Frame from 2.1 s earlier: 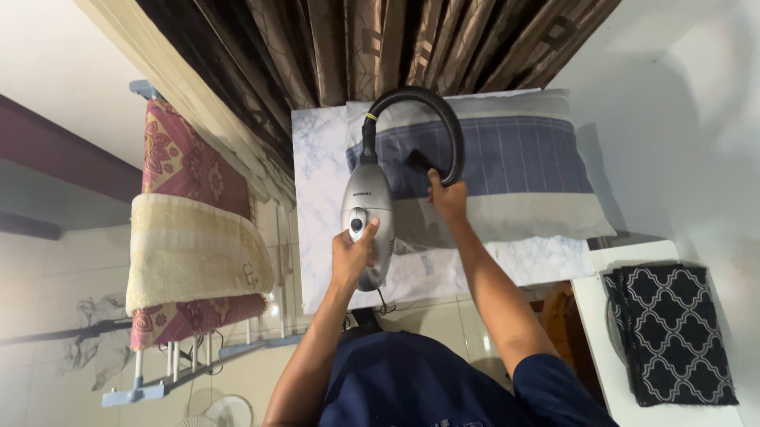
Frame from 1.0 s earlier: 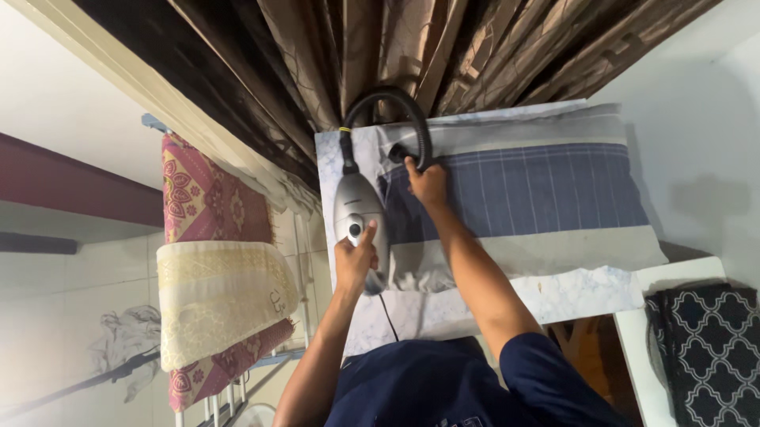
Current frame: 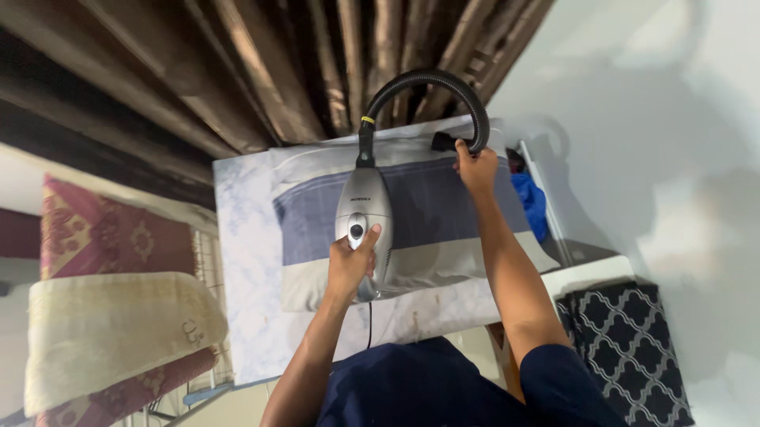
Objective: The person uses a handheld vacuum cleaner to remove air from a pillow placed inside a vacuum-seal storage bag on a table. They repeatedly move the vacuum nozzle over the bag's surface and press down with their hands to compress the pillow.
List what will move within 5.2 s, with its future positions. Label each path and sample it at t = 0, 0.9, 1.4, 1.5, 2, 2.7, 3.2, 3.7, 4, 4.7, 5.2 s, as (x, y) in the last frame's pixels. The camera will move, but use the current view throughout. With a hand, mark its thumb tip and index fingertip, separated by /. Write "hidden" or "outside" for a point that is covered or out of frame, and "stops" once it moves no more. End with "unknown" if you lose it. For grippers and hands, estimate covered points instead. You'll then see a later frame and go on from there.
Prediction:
silver handheld vacuum with black hose: (363, 205) (413, 193) (411, 194) (410, 195) (411, 197) (354, 198) (346, 198) (348, 197) (345, 197) (352, 198) (353, 198)
left hand: (377, 228)/(369, 251) (432, 219)/(423, 234) (432, 216)/(424, 231) (432, 217)/(424, 233) (429, 219)/(421, 236) (370, 219)/(365, 231) (381, 232)/(361, 223) (374, 230)/(347, 205) (378, 236)/(367, 209) (394, 238)/(376, 223) (382, 226)/(378, 230)
right hand: (458, 140)/(459, 153) (495, 159)/(506, 151) (480, 182)/(478, 155) (503, 174)/(502, 152) (465, 178)/(472, 157) (415, 171)/(417, 194) (399, 177)/(395, 197) (406, 175)/(399, 177) (399, 172)/(396, 180) (403, 180)/(400, 185) (407, 186)/(402, 188)

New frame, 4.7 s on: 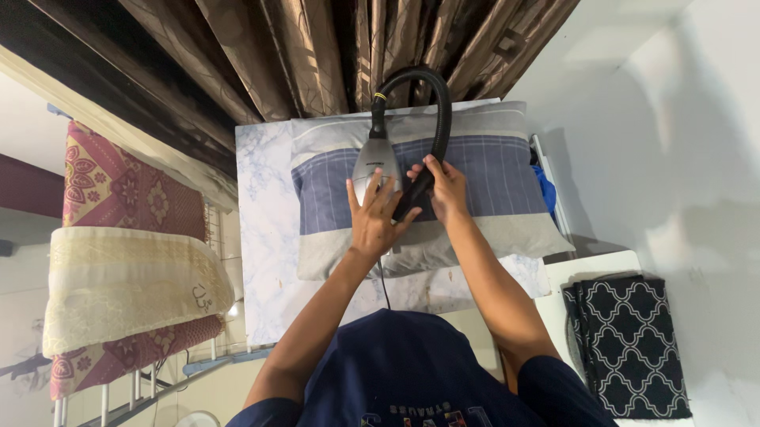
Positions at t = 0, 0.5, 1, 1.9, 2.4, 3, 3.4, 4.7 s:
silver handheld vacuum with black hose: (376, 170) (378, 169) (379, 169) (374, 180) (411, 170) (398, 172) (324, 184) (371, 201)
left hand: (416, 211)/(400, 195) (406, 198)/(400, 203) (402, 202)/(402, 211) (382, 199)/(370, 216) (425, 200)/(413, 221) (410, 197)/(402, 215) (333, 211)/(327, 228) (375, 225)/(365, 245)
right hand: (428, 156)/(424, 161) (432, 162)/(426, 164) (430, 152)/(428, 154) (454, 137)/(470, 122) (501, 131)/(501, 134) (487, 139)/(494, 147) (393, 140)/(402, 150) (456, 164)/(464, 178)

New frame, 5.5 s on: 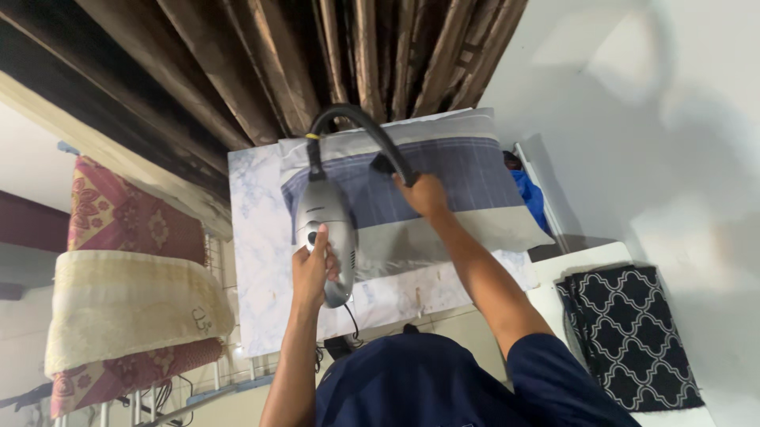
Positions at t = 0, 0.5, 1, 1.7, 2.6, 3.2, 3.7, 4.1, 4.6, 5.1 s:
silver handheld vacuum with black hose: (324, 217) (432, 195) (434, 194) (274, 254) (389, 215) (405, 209) (403, 203) (365, 193) (389, 183) (512, 219)
left hand: (323, 227)/(327, 252) (443, 205)/(436, 230) (443, 204)/(435, 231) (278, 274)/(277, 297) (394, 234)/(382, 258) (416, 226)/(406, 246) (413, 222)/(403, 244) (381, 213)/(377, 230) (410, 216)/(406, 220) (521, 271)/(511, 249)
right hand: (394, 176)/(407, 184) (508, 168)/(513, 178) (500, 165)/(500, 170) (328, 231)/(339, 244) (471, 203)/(477, 212) (477, 196)/(482, 208) (474, 187)/(478, 199) (404, 195)/(410, 212) (450, 218)/(454, 231) (530, 242)/(524, 258)

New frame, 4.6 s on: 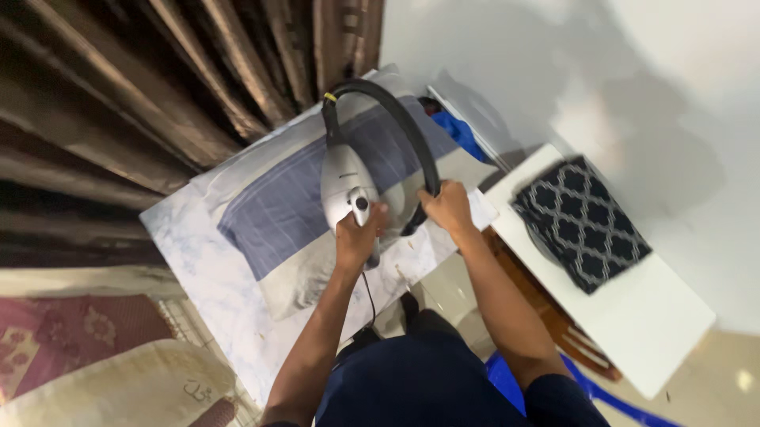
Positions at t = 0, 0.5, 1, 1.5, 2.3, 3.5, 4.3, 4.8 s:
silver handheld vacuum with black hose: (347, 183) (478, 164) (511, 171) (500, 172) (505, 164) (440, 209) (405, 289) (360, 311)
black mat with white lattice pattern: hidden hidden hidden hidden (500, 227) (476, 284) (449, 259) (430, 300)
left hand: (382, 207)/(379, 211) (507, 211)/(488, 192) (539, 199)/(523, 204) (528, 193)/(514, 199) (534, 188)/(520, 195) (475, 243)/(459, 249) (446, 321)/(433, 332) (406, 343)/(392, 352)
right hand: (420, 189)/(429, 200) (504, 180)/(504, 196) (542, 207)/(551, 205) (522, 218)/(551, 192) (543, 217)/(544, 212) (492, 253)/(495, 245) (475, 285)/(469, 280) (434, 281)/(431, 277)

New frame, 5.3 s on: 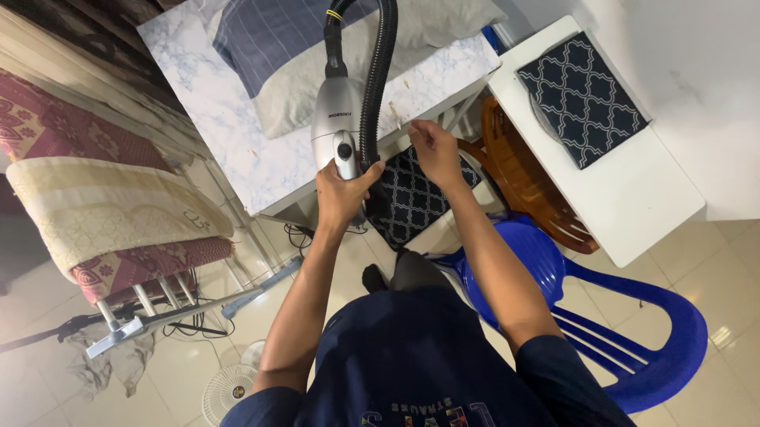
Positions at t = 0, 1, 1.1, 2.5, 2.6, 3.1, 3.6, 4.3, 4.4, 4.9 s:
silver handheld vacuum with black hose: (338, 121) (326, 37) (322, 37) outside outside outside (309, 51) (334, 8) outside outside
left hand: (380, 163)/(367, 169) (383, 56)/(372, 75) (380, 53)/(372, 73) outside/(373, 37) outside/(375, 22) outside/(395, 27) (320, 39)/(337, 73) outside/(356, 35) outside/(368, 19) outside
right hand: (411, 130)/(411, 123) (412, 37)/(412, 18) (409, 32)/(409, 14) outside outside outside outside outside outside outside

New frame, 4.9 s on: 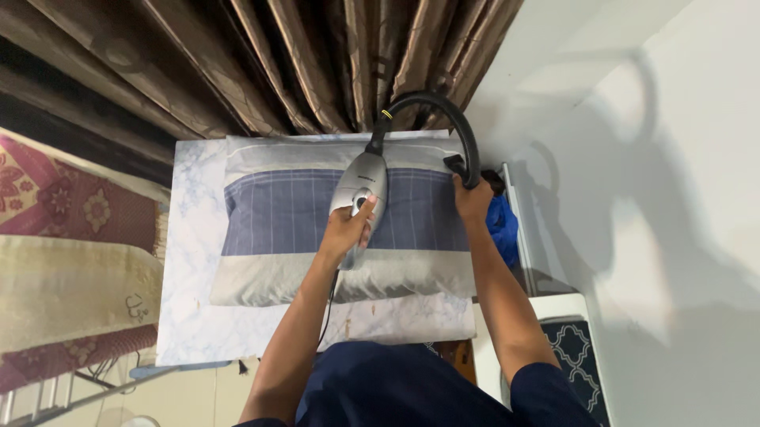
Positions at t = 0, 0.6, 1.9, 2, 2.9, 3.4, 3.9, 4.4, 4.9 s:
silver handheld vacuum with black hose: (361, 186) (232, 199) (181, 220) (185, 222) (195, 217) stops
blue and grey striped pillow: (349, 217) (349, 217) (349, 217) (349, 217) (345, 209) (354, 223) (348, 152) (353, 205) (354, 206)
left hand: (374, 198)/(370, 221) (215, 214)/(230, 247) (210, 204)/(178, 194) (253, 206)/(222, 189) (350, 142)/(333, 129) (328, 154)/(314, 158) (302, 128)/(285, 131) (323, 227)/(313, 223) (301, 225)/(272, 207)
right hand: (456, 172)/(465, 174) (300, 153)/(310, 169) (299, 141)/(314, 124) (310, 143)/(320, 118) (399, 155)/(410, 137) (401, 151)/(417, 154) (417, 123)/(439, 142) (397, 268)/(408, 265) (421, 200)/(441, 182)

